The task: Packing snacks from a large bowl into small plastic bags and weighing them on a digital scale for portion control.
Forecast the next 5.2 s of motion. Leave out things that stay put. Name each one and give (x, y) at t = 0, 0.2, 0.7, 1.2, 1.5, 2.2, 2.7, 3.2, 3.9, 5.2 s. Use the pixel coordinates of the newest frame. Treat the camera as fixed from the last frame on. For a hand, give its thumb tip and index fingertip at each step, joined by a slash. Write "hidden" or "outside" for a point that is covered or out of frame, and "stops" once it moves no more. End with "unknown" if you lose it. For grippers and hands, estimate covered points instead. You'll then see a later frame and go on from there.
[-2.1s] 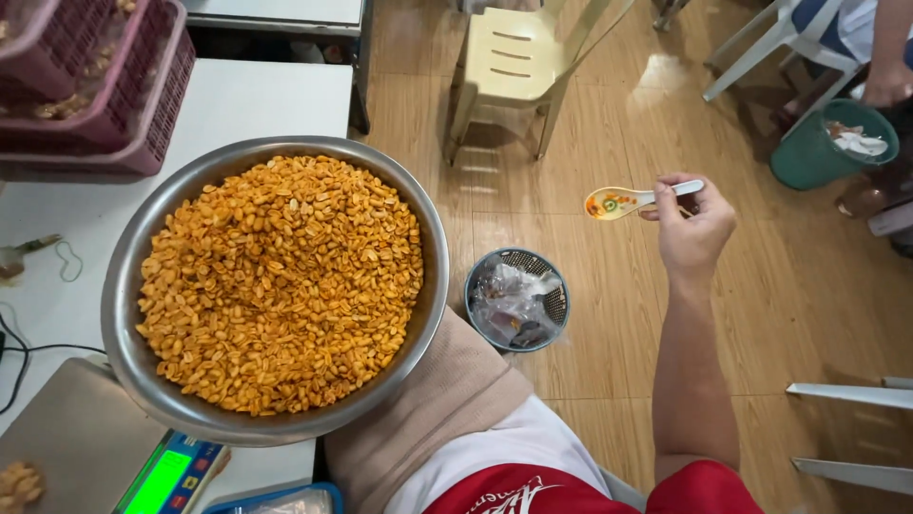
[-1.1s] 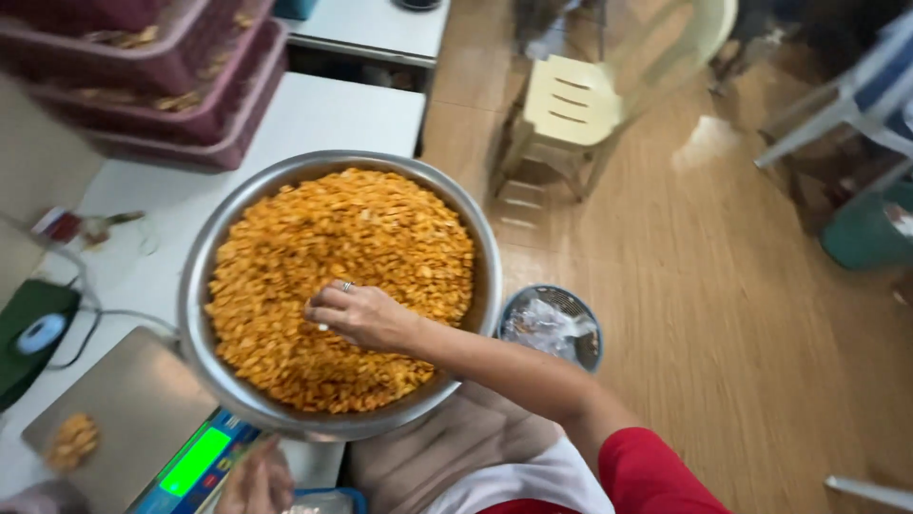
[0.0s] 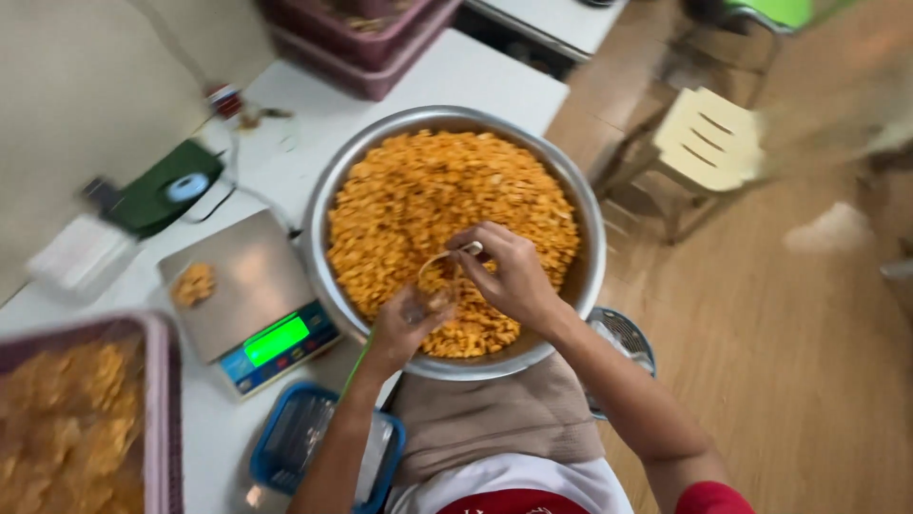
white patterned soup spoon: (448, 260) (473, 258) (486, 250) (461, 291) (447, 291) (457, 254) (426, 257) (416, 280) (463, 264) (486, 284)
small clear snack bag: (193, 284) (193, 284) (193, 284) (191, 274) (207, 308) (381, 338) hidden hidden hidden hidden
small clear snack bag: (432, 297) (452, 294) (404, 302) (243, 255) stops
small clear snack bag: hidden hidden hidden hidden hidden hidden hidden (309, 423) (435, 315) (191, 270)
left hand: (457, 308)/(448, 286) (457, 316)/(453, 287) (414, 290)/(412, 296) (211, 302)/(198, 277) (174, 302)/(189, 299) (393, 339)/(381, 319) (93, 466)/(30, 491) (313, 430)/(317, 442) (438, 316)/(435, 303) (203, 271)/(203, 265)
right hand: (455, 253)/(448, 247) (485, 242)/(479, 234) (510, 227)/(509, 227) (470, 271)/(468, 270) (460, 271)/(461, 270) (476, 234)/(476, 228) (429, 250)/(422, 248) (415, 285)/(410, 287) (471, 258)/(468, 250) (502, 266)/(500, 267)

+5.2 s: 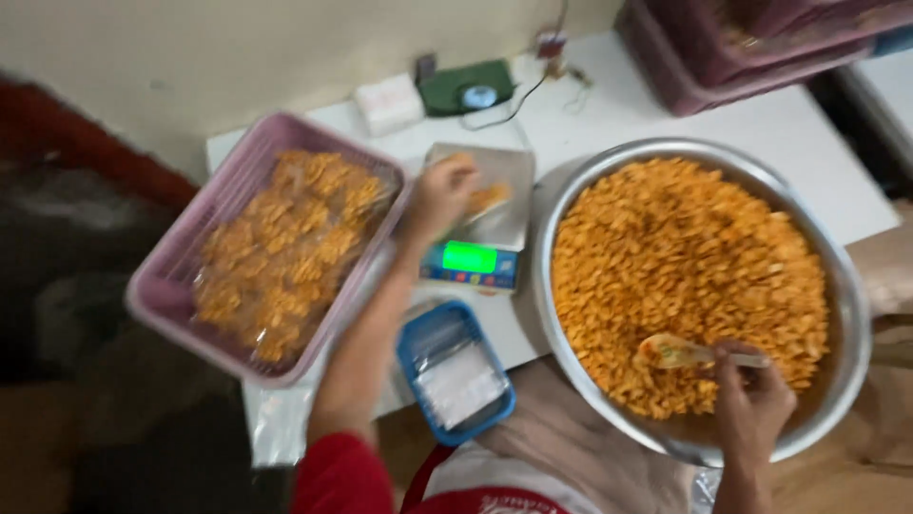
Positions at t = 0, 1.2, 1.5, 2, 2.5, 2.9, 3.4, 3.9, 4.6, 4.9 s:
white patterned soup spoon: (690, 354) (651, 346) (660, 347) (696, 329) (751, 330) (705, 350) (641, 333) (651, 350) (669, 348) (653, 354)
small clear snack bag: (454, 166) (453, 172) (453, 172) (453, 172) (453, 172) (453, 172) (452, 186) (607, 327) (629, 369) hidden
small clear snack bag: hidden hidden (524, 350) (632, 347) (642, 354) (514, 185) (507, 188) stops
left hand: (476, 175)/(476, 170) (428, 332)/(434, 328) (530, 341)/(535, 337) (652, 350)/(651, 330) (647, 342)/(653, 338) (532, 183)/(528, 183) (454, 175)/(458, 176) (610, 327)/(615, 318) (631, 327)/(629, 344) (382, 242)/(385, 247)
right hand: (724, 352)/(719, 350) (653, 347)/(649, 343) (687, 348)/(684, 341) (713, 333)/(714, 322) (785, 323)/(791, 319) (733, 347)/(735, 342) (664, 327)/(660, 319) (679, 348)/(679, 342) stops

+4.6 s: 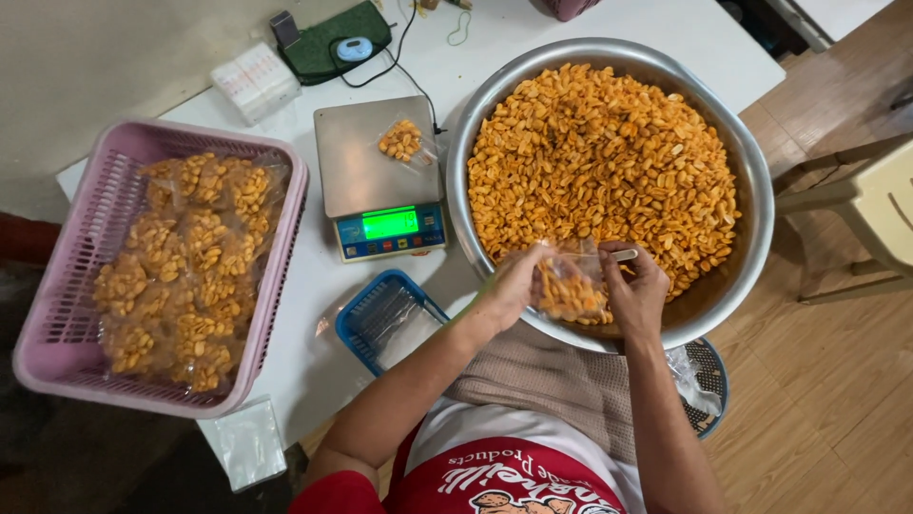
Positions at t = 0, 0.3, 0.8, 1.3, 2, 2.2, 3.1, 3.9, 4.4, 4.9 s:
white patterned soup spoon: (599, 258) (585, 269) (578, 258) (531, 218) (591, 228) (618, 222) (601, 263) (588, 196) (582, 256) (613, 223)
small clear snack bag: hidden hidden hidden (386, 308) (552, 257) (566, 252) (330, 135) (345, 135) stops
small clear snack bag: hidden hidden hidden hidden hidden hidden hidden hidden (375, 290) (542, 257)
left hand: (557, 249)/(560, 266) (284, 236)/(289, 241) (270, 290)/(248, 283) (387, 308)/(394, 306) (567, 268)/(561, 236) (571, 265)/(573, 236) (387, 126)/(389, 124) (422, 333)/(408, 316) (388, 299)/(388, 295) (547, 265)/(542, 253)
right hand: (603, 258)/(603, 252) (605, 255)/(604, 251) (595, 239)/(591, 237) (526, 223)/(522, 223) (601, 237)/(593, 231) (632, 232)/(625, 224) (616, 259)/(612, 249) (584, 203)/(580, 201) (582, 251)/(584, 246) (633, 214)/(631, 210)

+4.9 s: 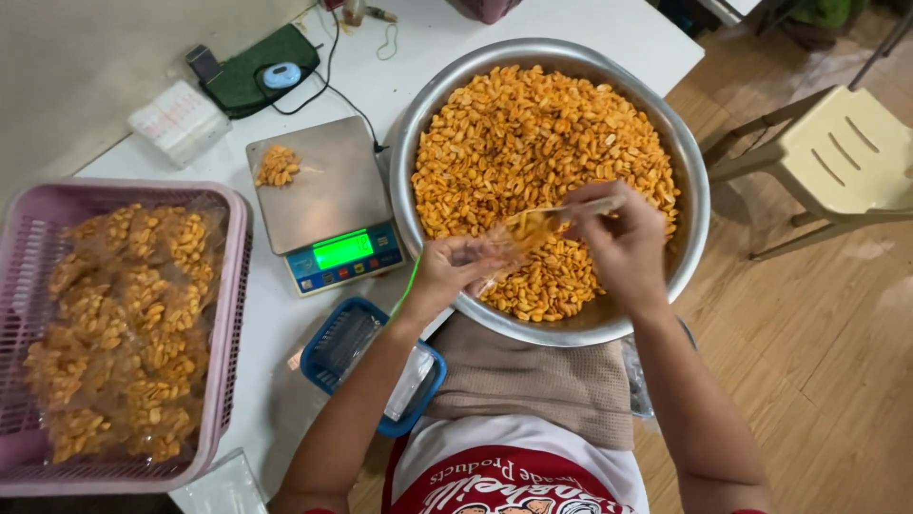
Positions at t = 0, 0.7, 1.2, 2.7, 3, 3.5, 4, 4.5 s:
white patterned soup spoon: (553, 217) (585, 222) (515, 251) (620, 250) (609, 255) (563, 273) (548, 230) (608, 210)
small clear snack bag: (495, 258) (432, 183) (346, 165) stops
small clear snack bag: hidden hidden hidden hidden hidden (398, 311) (499, 268) (515, 253)
left hand: (501, 266)/(495, 254) (436, 179)/(438, 183) (286, 161)/(286, 157) (264, 360)/(209, 349) (378, 351)/(366, 347) (396, 310)/(401, 300) (505, 270)/(504, 250) (512, 254)/(513, 247)
right hand: (571, 206)/(569, 202) (606, 211)/(600, 208) (521, 243)/(516, 237) (648, 238)/(656, 260) (620, 241)/(620, 250) (562, 263)/(562, 258) (564, 228)/(556, 227) (638, 197)/(646, 189)

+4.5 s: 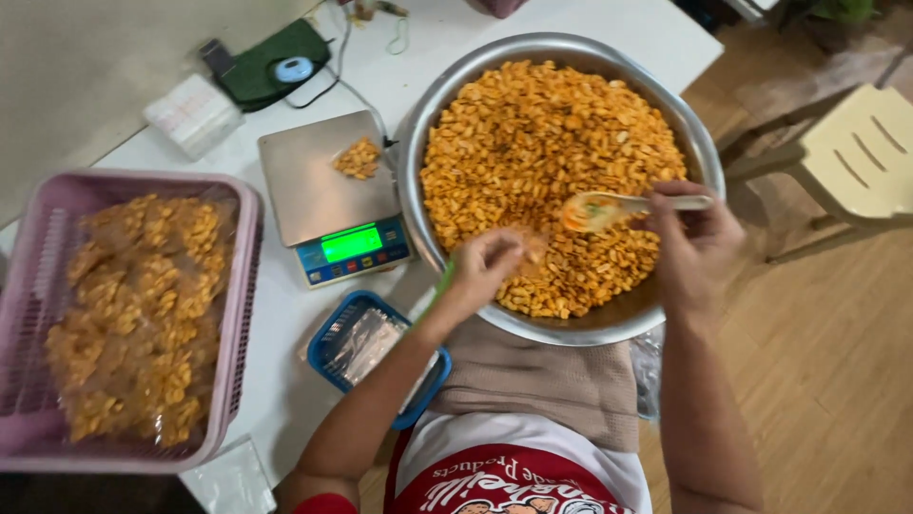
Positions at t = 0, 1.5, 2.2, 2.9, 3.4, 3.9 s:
white patterned soup spoon: (621, 208) (571, 271) (555, 259) (574, 224) (622, 221) (599, 245)
small clear snack bag: (525, 250) (299, 163) stops
small clear snack bag: hidden hidden (358, 318) (528, 255) (477, 214) (362, 169)
left hand: (523, 251)/(523, 244) (392, 342)/(383, 346) (361, 320)/(365, 319) (528, 276)/(525, 256) (475, 214)/(487, 218) (284, 189)/(283, 183)
right hand: (652, 195)/(660, 188) (578, 261)/(576, 256) (575, 245)/(576, 241) (598, 221)/(590, 218) (656, 206)/(659, 206) (627, 229)/(627, 226)

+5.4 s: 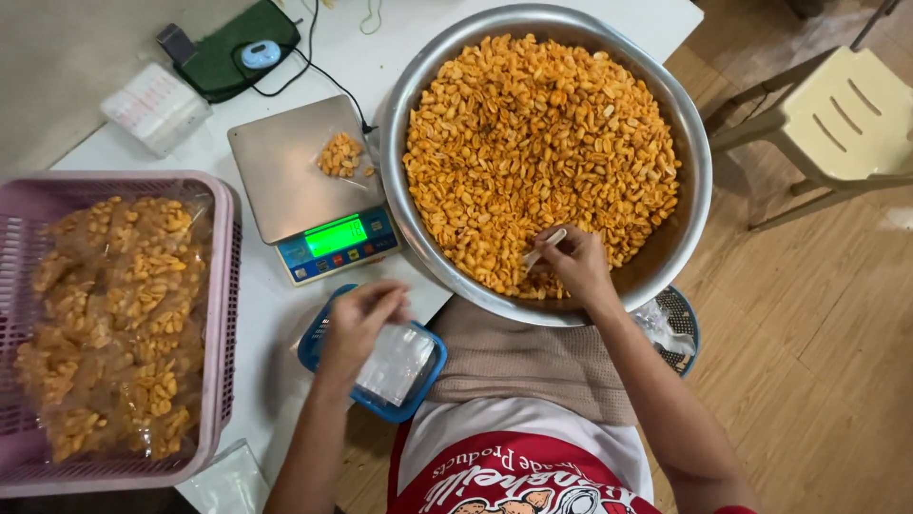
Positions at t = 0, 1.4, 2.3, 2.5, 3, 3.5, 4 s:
white patterned soup spoon: (539, 250) (589, 231) (574, 205) (586, 197) (597, 234) (571, 251) (546, 246)
small clear snack bag: (341, 156) (341, 156) (501, 245) (499, 237) (169, 211) hidden hidden
small clear snack bag: (401, 307) (285, 159) stops
small clear snack bag: hidden hidden hidden hidden hidden (365, 328) (424, 295)
left hand: (398, 299)/(404, 290) (287, 150)/(293, 154) (511, 271)/(508, 219) (494, 241)/(497, 238) (187, 203)/(145, 194) (370, 332)/(365, 334) (439, 276)/(440, 272)
right hand: (534, 248)/(533, 243) (616, 219)/(610, 212) (604, 192)/(607, 191) (623, 184)/(627, 183) (628, 220)/(625, 211) (585, 229)/(588, 228) (557, 234)/(555, 231)

